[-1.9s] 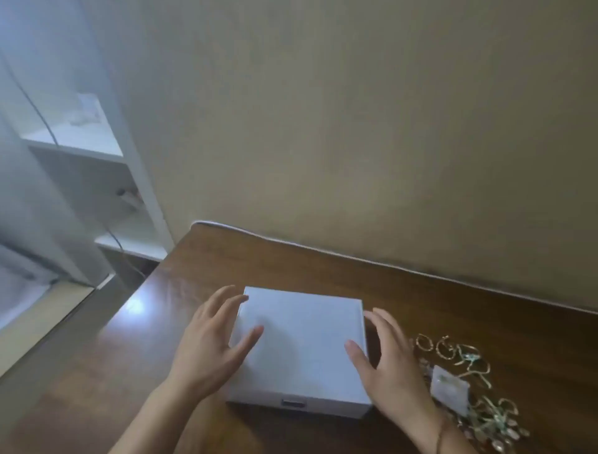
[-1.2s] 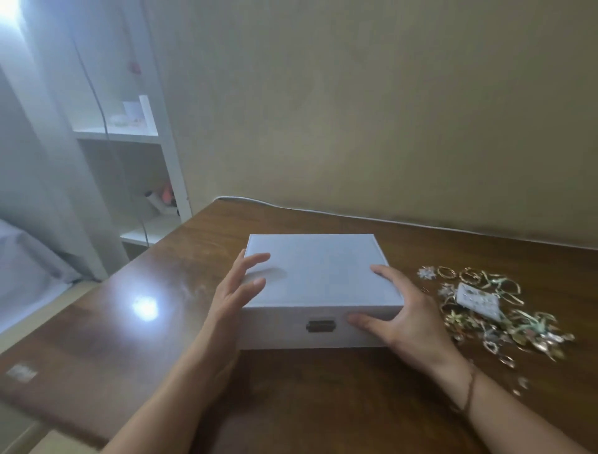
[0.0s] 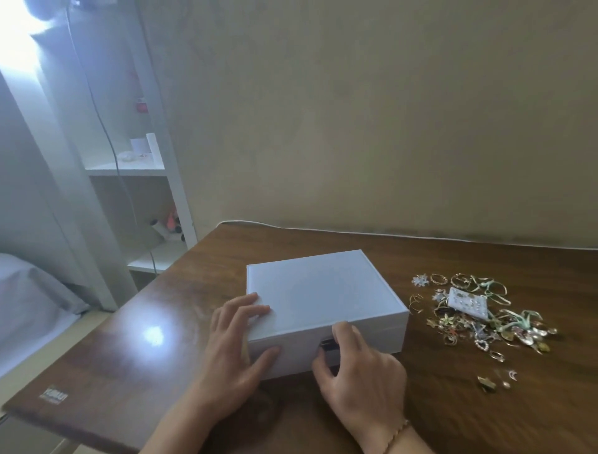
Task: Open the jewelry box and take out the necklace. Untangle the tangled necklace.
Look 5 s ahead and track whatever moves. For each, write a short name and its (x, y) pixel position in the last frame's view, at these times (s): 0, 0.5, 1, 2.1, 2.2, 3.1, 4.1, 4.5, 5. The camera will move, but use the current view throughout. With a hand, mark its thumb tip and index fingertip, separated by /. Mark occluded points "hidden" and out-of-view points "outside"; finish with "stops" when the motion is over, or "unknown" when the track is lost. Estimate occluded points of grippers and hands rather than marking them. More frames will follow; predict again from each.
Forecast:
white jewelry box: (323, 311) (324, 309) (313, 287) (300, 259) stops
tangled bunch of necklaces: hidden hidden (341, 298) (331, 273) (330, 271) (428, 355) (424, 343) (424, 351) (417, 357)
pile of gold and silver jewelry with earring card: (483, 320) (483, 320) (483, 320) (494, 315) (498, 316) (542, 329) stops
left hand: (280, 346)/(271, 311) (278, 306)/(271, 254) (239, 195)/(257, 205) (336, 277)/(337, 259) (336, 275)/(335, 260) (445, 344)/(437, 327) (379, 338)/(410, 332) (416, 344)/(412, 336) (392, 358)/(412, 355)
right hand: (308, 358)/(329, 337) (306, 357)/(334, 337) (313, 359)/(335, 318) (391, 305)/(390, 292) (400, 302)/(397, 287) (431, 319)/(418, 309) (485, 291)/(475, 303) (457, 382)/(459, 392) (449, 350)/(433, 336)

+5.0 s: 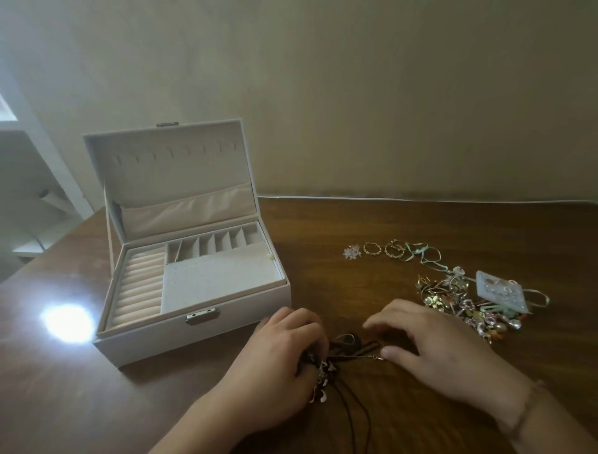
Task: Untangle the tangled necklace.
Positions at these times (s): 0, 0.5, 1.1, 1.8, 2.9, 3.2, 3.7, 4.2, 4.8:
tangled bunch of necklaces: (332, 363) (326, 354) (338, 360) (340, 357) (316, 348) (322, 349) (330, 350) (333, 336) (358, 358)
left hand: (304, 365)/(326, 361) (323, 370)/(321, 360) (298, 348)/(284, 352) (359, 376)/(360, 338) (316, 347)/(328, 332) (314, 342)/(335, 340) (319, 347)/(340, 347) (337, 332)/(336, 304) (328, 348)/(322, 358)
right hand: (371, 346)/(354, 330) (403, 307)/(402, 321) (491, 261)/(491, 254) (362, 342)/(360, 345) (356, 348)/(352, 343) (357, 342)/(345, 333) (348, 347)/(344, 346) (416, 274)/(399, 284) (449, 279)/(443, 281)

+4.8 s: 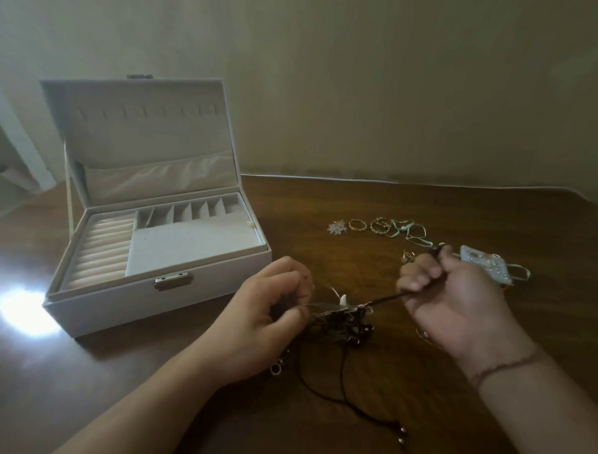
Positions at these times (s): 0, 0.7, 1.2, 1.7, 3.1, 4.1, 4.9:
tangled bunch of necklaces: (342, 324) (346, 332) (335, 333) (384, 315) (353, 315) (358, 305) (358, 311)
left hand: (310, 310)/(304, 320) (307, 319)/(308, 314) (287, 297)/(288, 301) (300, 341)/(297, 333) (233, 281)/(196, 286) (334, 292)/(337, 297) (306, 277)/(313, 295)
right hand: (436, 247)/(430, 247) (359, 291)/(379, 307) (318, 359)/(311, 308) (382, 253)/(374, 268) (386, 300)/(379, 281) (370, 263)/(363, 259) (367, 279)/(364, 287)

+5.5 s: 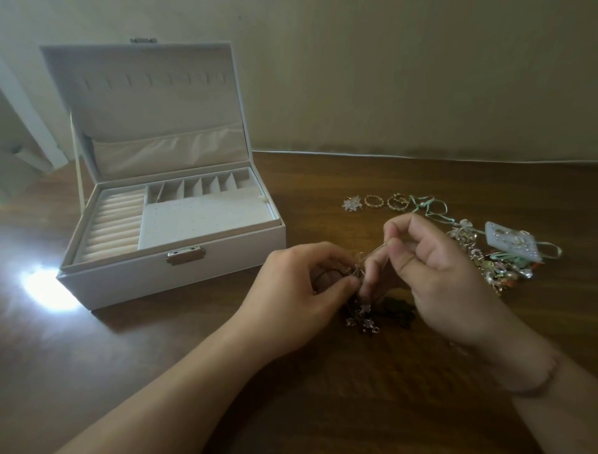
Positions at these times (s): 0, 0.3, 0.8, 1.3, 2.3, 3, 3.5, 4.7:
tangled bunch of necklaces: (369, 304) (367, 300) (361, 291) (373, 295) (367, 294) (360, 282) (364, 284) (378, 293)
left hand: (357, 280)/(360, 265) (345, 265)/(346, 256) (282, 248)/(308, 240) (346, 277)/(350, 259) (342, 260)/(355, 266) (320, 278)/(345, 273) (352, 265)/(349, 273) (374, 285)/(365, 257)
right hand: (385, 236)/(377, 245) (378, 240)/(374, 222) (378, 258)/(373, 257) (391, 255)/(372, 261) (387, 257)/(382, 263) (397, 236)/(384, 237) (393, 234)/(384, 234) (407, 230)/(379, 236)

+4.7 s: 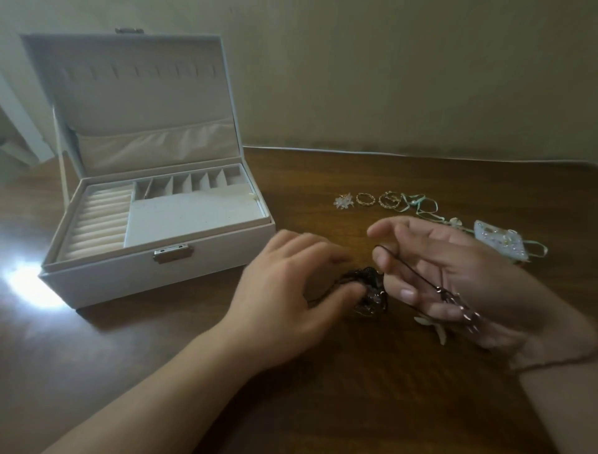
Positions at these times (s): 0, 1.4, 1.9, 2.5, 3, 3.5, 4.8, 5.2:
tangled bunch of necklaces: (366, 292) (325, 309) (323, 269) (317, 278) (341, 295) (345, 300) (312, 287) (306, 292)
left hand: (363, 284)/(354, 256) (341, 322)/(339, 299) (301, 245)/(306, 256) (280, 238)/(280, 258) (339, 294)/(347, 266) (340, 286)/(341, 292) (311, 229)/(300, 251) (286, 221)/(282, 235)
right hand: (395, 230)/(368, 235) (359, 340)/(373, 317) (477, 191)/(450, 231) (423, 221)/(462, 269) (387, 316)/(388, 342) (349, 313)/(359, 318) (415, 215)/(408, 247) (551, 166)/(538, 226)

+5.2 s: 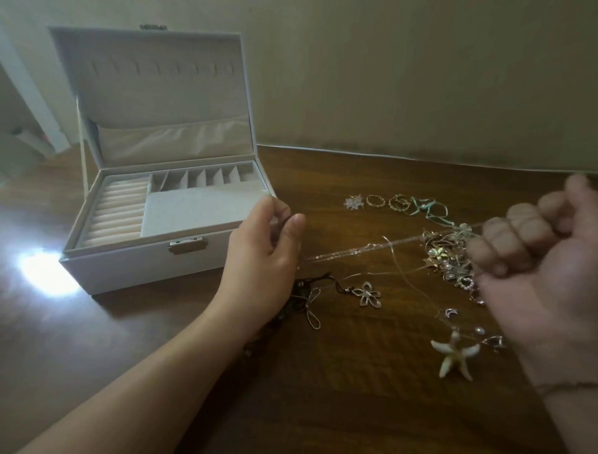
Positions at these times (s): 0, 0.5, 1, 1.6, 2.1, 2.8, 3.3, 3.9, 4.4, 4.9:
tangled bunch of necklaces: (318, 288) (331, 285) (345, 295) (347, 295) (343, 293) (333, 295) (307, 316) (316, 310) (394, 317) (407, 326)
left hand: (300, 218)/(295, 231) (362, 274)/(353, 244) (356, 247)/(364, 248) (360, 263)/(355, 268) (337, 243)/(342, 255) (154, 105)/(164, 132) (266, 298)/(269, 300) (285, 273)/(298, 278) (239, 271)/(260, 282) (410, 345)/(422, 293)
right hand: (567, 174)/(553, 233) (469, 198)/(440, 222) (393, 257)/(370, 266) (377, 253)/(370, 264) (376, 277)/(370, 289) (400, 272)/(407, 293) (362, 313)/(356, 325) (388, 241)/(380, 256) outside (466, 242)/(444, 228)

